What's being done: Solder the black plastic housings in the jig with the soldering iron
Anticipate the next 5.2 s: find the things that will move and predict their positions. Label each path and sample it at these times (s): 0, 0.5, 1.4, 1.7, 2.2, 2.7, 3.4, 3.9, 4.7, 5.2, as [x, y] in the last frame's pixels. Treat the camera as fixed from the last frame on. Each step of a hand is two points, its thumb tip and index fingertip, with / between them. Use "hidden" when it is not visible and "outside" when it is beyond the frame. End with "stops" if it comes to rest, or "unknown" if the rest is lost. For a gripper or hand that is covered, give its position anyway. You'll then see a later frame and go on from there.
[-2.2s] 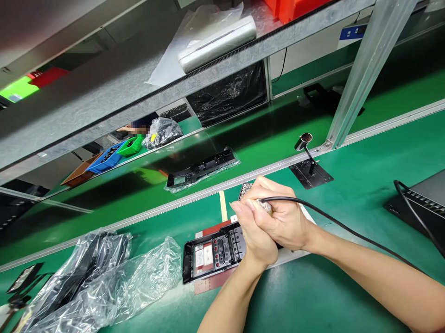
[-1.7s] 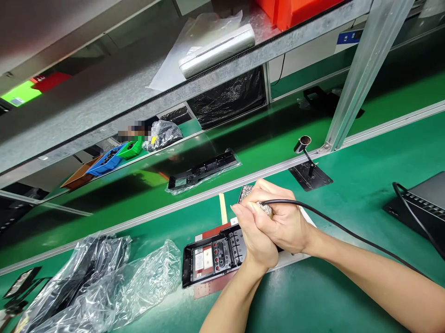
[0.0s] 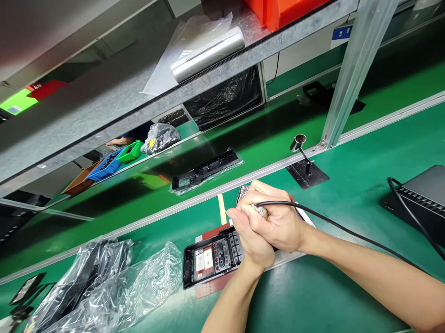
corded soldering iron with yellow handle: [255, 210] [256, 210] [256, 209] [257, 208] [257, 209] [256, 210] [256, 211] [257, 211] [264, 210] [243, 212]
left hand: [230, 206]/[263, 217] [231, 207]/[266, 214] [232, 207]/[269, 211] [233, 206]/[272, 210] [231, 208]/[268, 213] [231, 210]/[269, 214] [232, 209]/[275, 209] [231, 210]/[269, 214] [237, 205]/[264, 200] unknown

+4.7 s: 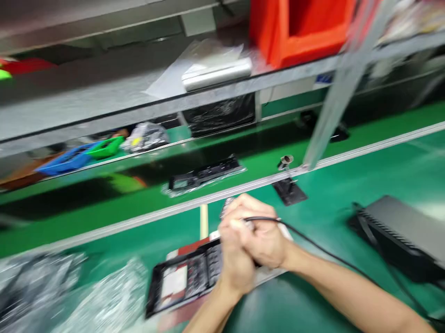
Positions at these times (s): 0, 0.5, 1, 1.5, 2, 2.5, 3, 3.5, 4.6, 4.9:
corded soldering iron with yellow handle: [246, 225] [224, 226] [266, 225] [274, 225] [278, 226] [279, 228] stops

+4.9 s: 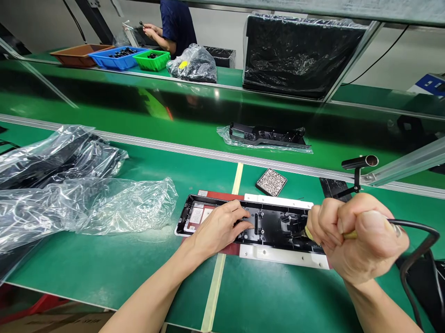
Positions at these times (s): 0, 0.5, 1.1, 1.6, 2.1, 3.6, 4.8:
right hand: [350, 204]/[347, 234] [355, 208]/[350, 237] [356, 210]/[350, 238] [361, 210]/[352, 241] [364, 211]/[353, 240] [359, 211]/[350, 236] [344, 198]/[345, 230]

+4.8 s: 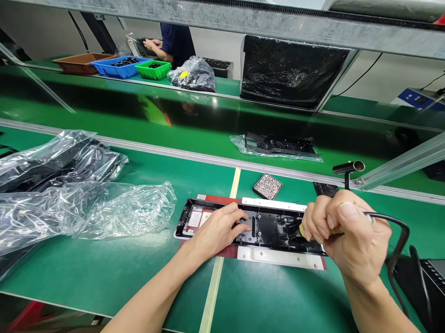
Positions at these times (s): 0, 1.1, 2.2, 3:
corded soldering iron with yellow handle: [325, 228] [326, 232] [323, 230] [331, 212]
right hand: [335, 201]/[337, 231] [341, 206]/[337, 239] [332, 213]/[330, 240] [351, 179]/[342, 212]

